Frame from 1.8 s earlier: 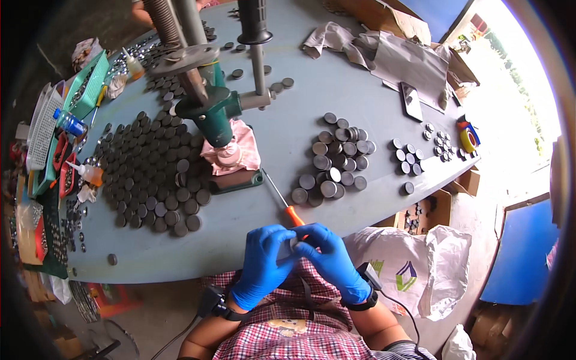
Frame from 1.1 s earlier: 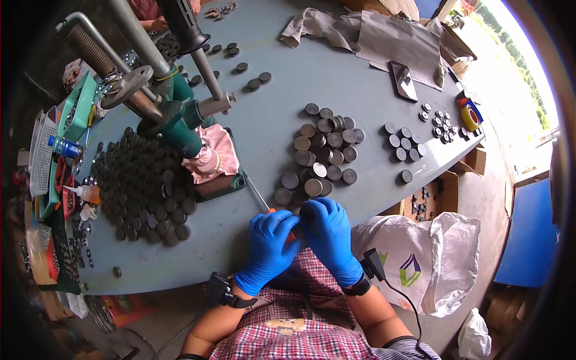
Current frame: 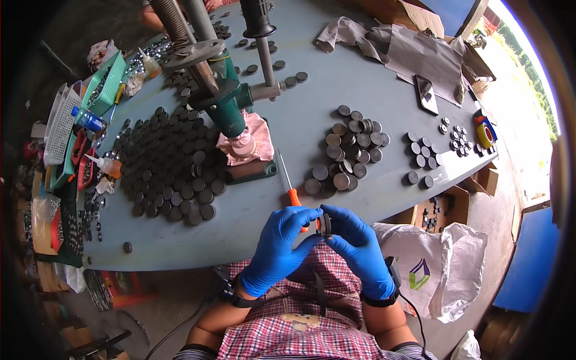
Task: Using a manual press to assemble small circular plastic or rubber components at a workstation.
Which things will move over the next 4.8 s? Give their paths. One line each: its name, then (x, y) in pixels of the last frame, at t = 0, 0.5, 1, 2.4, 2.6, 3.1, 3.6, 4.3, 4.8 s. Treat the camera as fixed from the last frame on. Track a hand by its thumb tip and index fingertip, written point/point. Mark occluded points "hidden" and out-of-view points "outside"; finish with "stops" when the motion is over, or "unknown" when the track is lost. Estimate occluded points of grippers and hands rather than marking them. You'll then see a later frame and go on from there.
press lever with black grip: (258, 27) (258, 27) (258, 27) (258, 34) (263, 47) (252, 73) (251, 81) (259, 22) (256, 27)
dark round cap: (324, 225) (308, 221) (284, 202) (242, 153) (239, 154) (241, 153) (241, 154) (241, 168) (280, 207)
left hand: (315, 237)/(318, 213) (304, 235)/(301, 211) (266, 207)/(290, 200) (253, 151)/(239, 145) (254, 151)/(241, 145) (255, 150)/(241, 143) (253, 150)/(240, 143) (251, 174)/(235, 161) (276, 222)/(271, 196)
right hand: (325, 239)/(324, 217) (324, 244)/(314, 234) (313, 230)/(307, 214) outside outside/(281, 1) outside/(295, 54) (361, 12)/(302, 77) (292, 20)/(284, 12) (286, 204)/(274, 197)

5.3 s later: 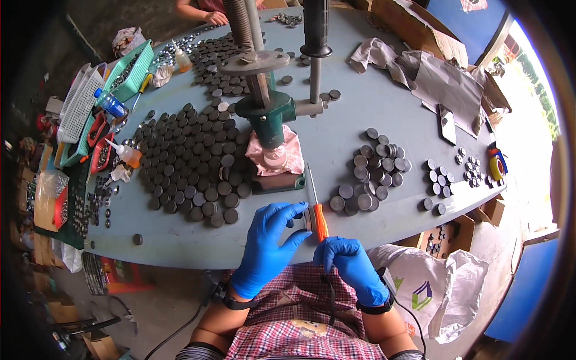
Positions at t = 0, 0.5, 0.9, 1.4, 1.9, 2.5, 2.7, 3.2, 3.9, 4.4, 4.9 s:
dark round cap: (308, 219) (333, 167) hidden hidden hidden hidden hidden hidden hidden hidden hidden
dark round cap: hidden hidden hidden (331, 194) (329, 197) (323, 192) (336, 150) hidden hidden hidden hidden
dark round cap: hidden hidden hidden hidden hidden hidden hidden (357, 172) (330, 198) hidden hidden
left hand: (305, 234)/(303, 206) (315, 222)/(313, 193) (318, 212)/(320, 192) (326, 207)/(324, 178) (324, 212)/(321, 182) (317, 205)/(313, 176) (317, 204)/(314, 178) (326, 209)/(328, 185) (323, 212)/(324, 183) (316, 206)/(316, 184) (325, 216)/(329, 199)
right hand: (329, 263)/(321, 264) (331, 169)/(334, 162) (371, 136)/(371, 133) (335, 198)/(330, 185) (346, 199)/(335, 202) (328, 187)/(319, 186) (340, 144)/(340, 142) (355, 184)/(356, 168) (348, 196)/(336, 202) (344, 150)/(352, 145) (361, 164)/(364, 158)

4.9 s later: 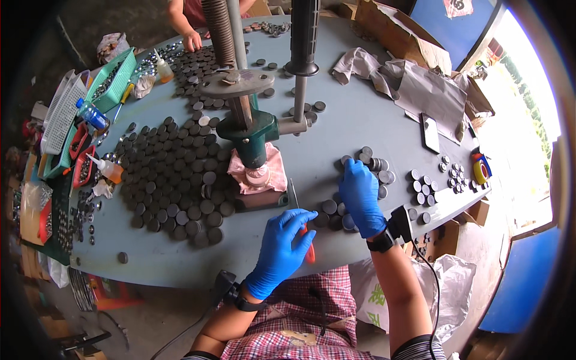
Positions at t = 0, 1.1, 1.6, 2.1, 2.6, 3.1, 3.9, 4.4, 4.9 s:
dark round cap: hidden hidden hidden (315, 221) (319, 237) (313, 237) (316, 245) stops
left hand: (310, 233)/(313, 215) (304, 228)/(300, 203) (296, 227)/(296, 208) (307, 239)/(305, 215) (314, 250)/(315, 225) (312, 253)/(306, 226) (310, 259)/(309, 232) stops
right hand: (343, 177)/(347, 170) (311, 208)/(312, 198) (331, 213)/(324, 200) (321, 227)/(317, 209) (327, 245)/(315, 227) (330, 241)/(320, 241) (331, 268)/(327, 268) (327, 254)/(316, 245) (322, 242)/(313, 234)

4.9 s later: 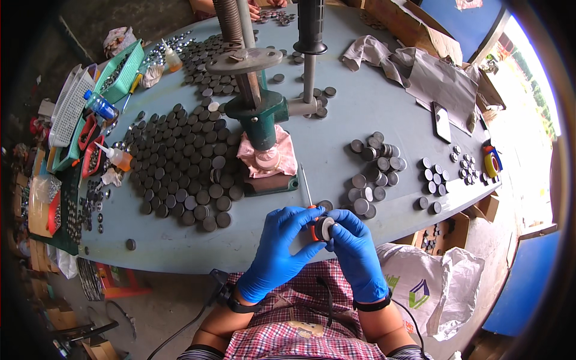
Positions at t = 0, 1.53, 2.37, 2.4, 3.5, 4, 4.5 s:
press lever with black grip: (311, 40) (309, 101) (308, 113) (312, 110) (310, 38) stops
dark round cap: (324, 229) (254, 163) (254, 164) (255, 163) (286, 234) (292, 242) (177, 136)
left hand: (323, 245)/(320, 214) (280, 158)/(265, 152) (280, 159)/(265, 152) (280, 159)/(266, 152) (298, 241)/(292, 217) (307, 245)/(307, 220) (198, 142)/(191, 132)
right hand: (333, 226)/(324, 219) (437, 39)/(379, 91) (447, 78)/(377, 113) (445, 67)/(376, 103) (333, 231)/(317, 249) (308, 235)/(308, 228) (343, 222)/(337, 215)

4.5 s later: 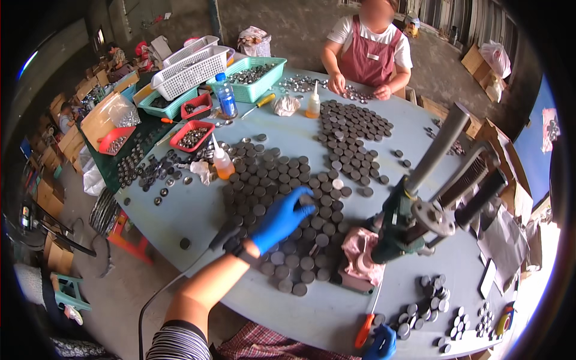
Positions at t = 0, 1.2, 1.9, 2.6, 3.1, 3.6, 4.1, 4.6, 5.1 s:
dark round cap: (306, 200) (312, 147) stops
dark round cap: hidden hidden (387, 322) (385, 320) (383, 333) (382, 339) (382, 327) (384, 310) hidden
left hand: (310, 209)/(308, 195) (363, 315)/(378, 299) (377, 328)/(391, 311) (376, 328)/(388, 310) (375, 336)/(387, 325) (379, 346)/(388, 337) (369, 338)/(385, 320) (367, 325)/(382, 308) (364, 321)/(378, 306)
right hand: (382, 333)/(380, 326) (426, 283)/(427, 272) (393, 324)/(387, 310) (387, 331)/(386, 319) (374, 340)/(388, 330) (376, 345)/(384, 339) (371, 352)/(370, 350) (376, 317)/(388, 302) (420, 292)/(426, 289)

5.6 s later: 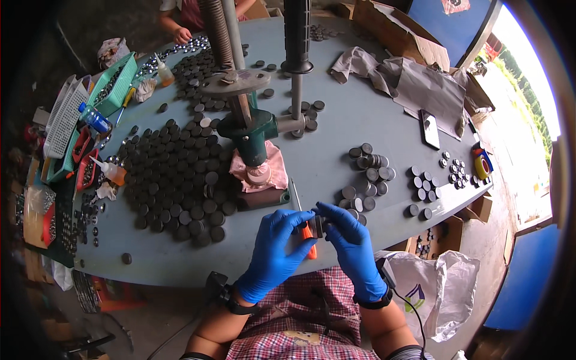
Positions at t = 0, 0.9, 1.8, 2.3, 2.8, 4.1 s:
dark round cap: hidden hidden (362, 204) (349, 212) (319, 234) hidden
left hand: (310, 238)/(309, 215) (297, 230)/(299, 212) (310, 244)/(317, 230) (322, 244)/(323, 219) (318, 248)/(312, 220) (318, 243)/(321, 216)
right hand: (324, 227)/(319, 220) (330, 184)/(343, 180) (361, 207)/(363, 200) (346, 214)/(351, 205) (337, 231)/(329, 214) (338, 242)/(338, 225)

